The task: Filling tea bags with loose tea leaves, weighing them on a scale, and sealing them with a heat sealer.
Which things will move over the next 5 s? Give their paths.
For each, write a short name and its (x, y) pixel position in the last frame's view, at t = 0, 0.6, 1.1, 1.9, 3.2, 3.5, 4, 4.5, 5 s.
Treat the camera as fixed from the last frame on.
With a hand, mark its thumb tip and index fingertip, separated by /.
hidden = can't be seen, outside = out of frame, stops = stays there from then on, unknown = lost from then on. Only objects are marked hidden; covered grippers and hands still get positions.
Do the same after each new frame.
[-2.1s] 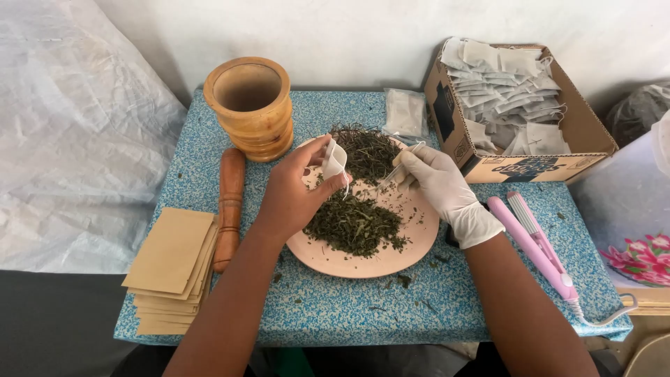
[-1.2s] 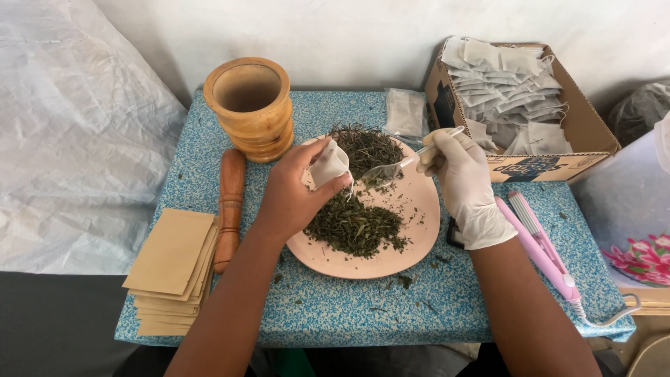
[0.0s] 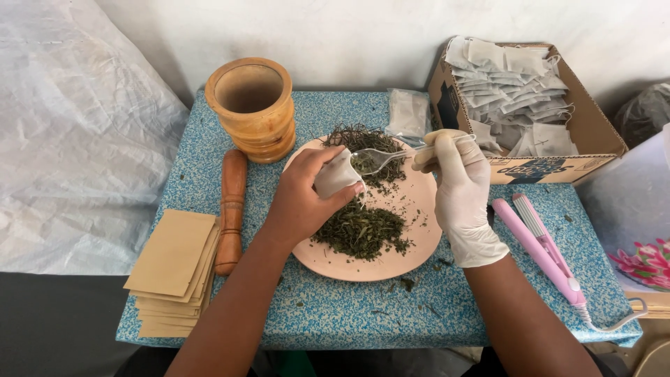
white drawstring tea bag: (337, 176) (348, 183) (345, 178) (329, 161) (336, 164) (338, 164) (339, 166) (335, 163) (339, 171)
clear plastic spoon: (406, 153) (381, 171) (387, 169) (416, 147) (420, 183) (416, 170) (401, 174) (402, 168) (423, 147)
left hand: (358, 186)/(341, 144) (366, 199)/(357, 157) (354, 191)/(350, 152) (340, 164)/(327, 141) (348, 175)/(331, 141) (349, 176)/(333, 143) (350, 176)/(333, 144) (349, 174)/(331, 141) (357, 184)/(339, 143)
right hand: (442, 138)/(428, 141) (398, 159)/(386, 161) (404, 163)/(392, 160) (457, 145)/(442, 140) (435, 148)/(429, 159) (423, 154)/(419, 161) (396, 160)/(396, 166) (412, 148)/(409, 154) (454, 130)/(443, 136)

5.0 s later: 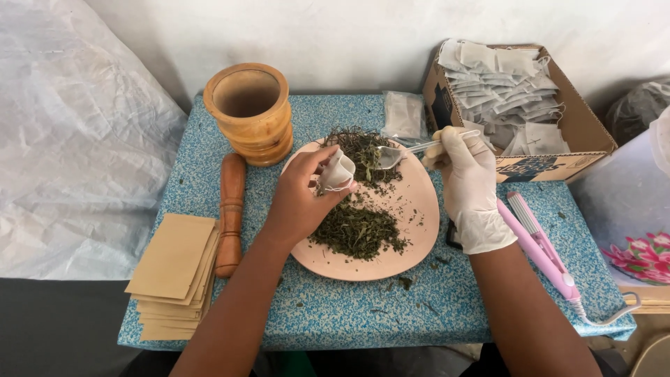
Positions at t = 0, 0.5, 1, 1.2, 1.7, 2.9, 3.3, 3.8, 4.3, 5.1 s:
white drawstring tea bag: (336, 173) (338, 174) (339, 176) (340, 176) (345, 180) (349, 179) (354, 174) (350, 177) (350, 173) (338, 172)
clear plastic spoon: (418, 148) (412, 149) (405, 155) (396, 161) (386, 167) (391, 170) (401, 165) (390, 172) (410, 165) (415, 155)
left hand: (354, 185)/(335, 145) (356, 183)/(336, 146) (357, 185)/(339, 146) (357, 185)/(340, 147) (362, 190)/(349, 151) (359, 192)/(349, 152) (354, 191)/(347, 155) (355, 191)/(348, 153) (355, 187)/(345, 149) (359, 185)/(334, 144)
right hand: (448, 131)/(437, 136) (441, 133)/(430, 140) (428, 139)/(421, 144) (416, 145)/(413, 148) (402, 156)/(397, 161) (411, 156)/(407, 161) (425, 154)/(420, 157) (409, 164)/(402, 164) (432, 156)/(425, 157) (452, 144)/(441, 145)

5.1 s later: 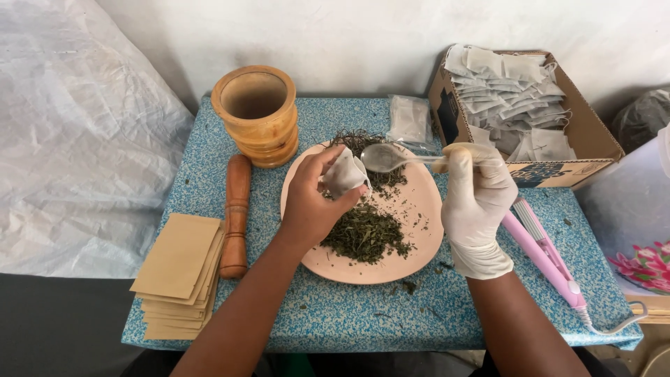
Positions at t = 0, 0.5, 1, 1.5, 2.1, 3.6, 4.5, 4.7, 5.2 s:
white drawstring tea bag: (343, 175) (350, 181) (349, 186) (337, 175) (337, 177) (338, 178) (335, 176) (335, 176) (330, 171)
clear plastic spoon: (421, 159) (393, 175) (386, 178) (420, 163) (412, 165) (401, 157) (409, 171) (406, 177) (388, 182)
left hand: (364, 189)/(340, 147) (365, 194)/(354, 151) (360, 196)/(359, 160) (356, 187)/(340, 142) (350, 190)/(340, 149) (354, 189)/(339, 140) (357, 188)/(337, 143) (359, 188)/(337, 144) (342, 170)/(342, 146)
right hand: (458, 149)/(447, 150) (415, 164)/(409, 165) (402, 168)/(396, 169) (453, 150)/(444, 150) (444, 143)/(436, 147) (375, 188)/(369, 180) (421, 155)/(411, 142) (413, 156)/(428, 145) (393, 170)/(414, 168)

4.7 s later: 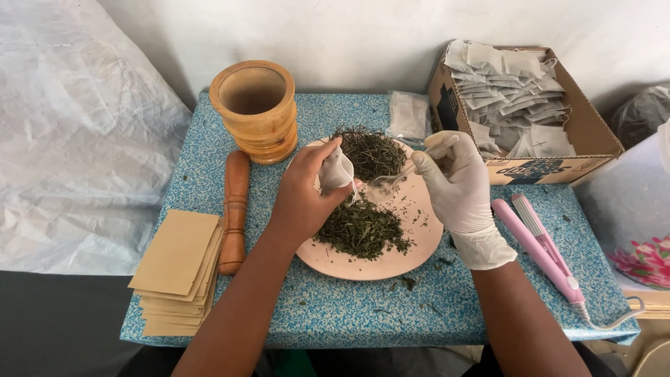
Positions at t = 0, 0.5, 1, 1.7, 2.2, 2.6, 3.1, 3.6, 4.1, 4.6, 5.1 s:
white drawstring tea bag: (335, 172) (330, 167) (330, 174) (330, 176) (331, 178) (328, 176) (329, 176) (340, 183) (354, 190) (347, 176) (319, 158)
clear plastic spoon: (406, 173) (388, 178) (398, 174) (420, 168) (392, 180) (389, 182) (409, 161) (400, 165) (378, 183) (401, 168) (373, 186)
left hand: (359, 184)/(338, 139) (343, 165)/(342, 141) (334, 160)/(346, 145) (349, 175)/(340, 149) (350, 177)/(341, 150) (350, 175)/(338, 149) (346, 174)/(336, 152) (347, 195)/(348, 156) (358, 200)/(361, 161) (349, 188)/(346, 147) (341, 167)/(310, 129)
right hand: (413, 152)/(429, 141) (394, 166)/(414, 164) (394, 162)/(423, 150) (413, 152)/(429, 142) (383, 169)/(402, 166) (386, 163)/(404, 163) (424, 141)/(436, 146) (412, 147)/(428, 150) (382, 172)/(401, 167) (407, 160)/(415, 159) (381, 168)/(398, 168)

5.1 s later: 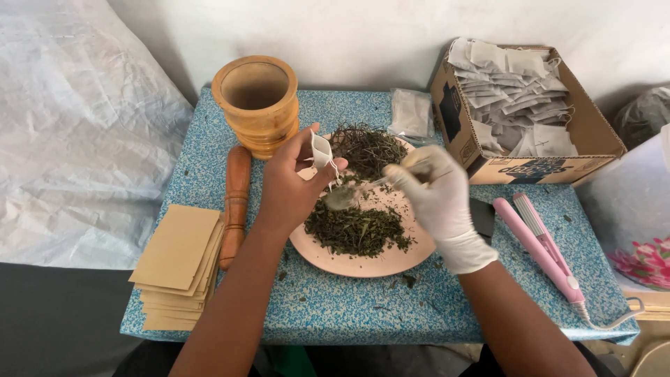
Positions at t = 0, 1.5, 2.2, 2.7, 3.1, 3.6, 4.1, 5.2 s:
white drawstring tea bag: (321, 155) (336, 169) (334, 168) (343, 175) (350, 180) (361, 175) (349, 162) (364, 172)
clear plastic spoon: (375, 183) (394, 182) (408, 166) (412, 158) (396, 172) (396, 171) (423, 146) (366, 206)
left hand: (343, 164)/(312, 126) (357, 177)/(342, 136) (354, 176)/(338, 135) (359, 188)/(351, 145) (363, 195)/(360, 155) (345, 167)/(353, 158) (330, 152)/(333, 151) (337, 163)/(346, 166)
right hand: (383, 166)/(400, 166) (389, 167)/(405, 169) (420, 142)/(431, 151) (439, 138)/(449, 146) (409, 152)/(420, 158) (403, 165)/(413, 157) (451, 142)/(453, 144) (392, 167)/(397, 153)

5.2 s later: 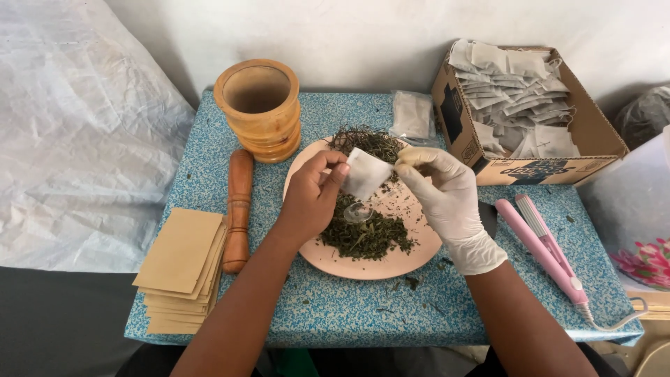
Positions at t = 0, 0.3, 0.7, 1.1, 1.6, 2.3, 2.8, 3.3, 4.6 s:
white drawstring tea bag: (365, 174) (372, 176) (374, 173) (374, 175) (368, 154) (449, 155) (509, 180) (496, 179) (501, 183)
left hand: (339, 165)/(348, 167) (347, 169)/(353, 170) (348, 170)/(355, 171) (349, 171)/(356, 170) (372, 185)/(368, 156) (432, 166)/(416, 139) (493, 189)/(495, 187) (479, 191)/(483, 187) (485, 199)/(497, 185)
right hand: (393, 169)/(399, 155) (378, 181)/(381, 178) (370, 181)/(386, 152) (368, 180)/(382, 159) (382, 177)/(377, 156) (465, 181)/(468, 161) (490, 232)/(510, 215) (486, 239)/(511, 195) (508, 214)/(511, 203)

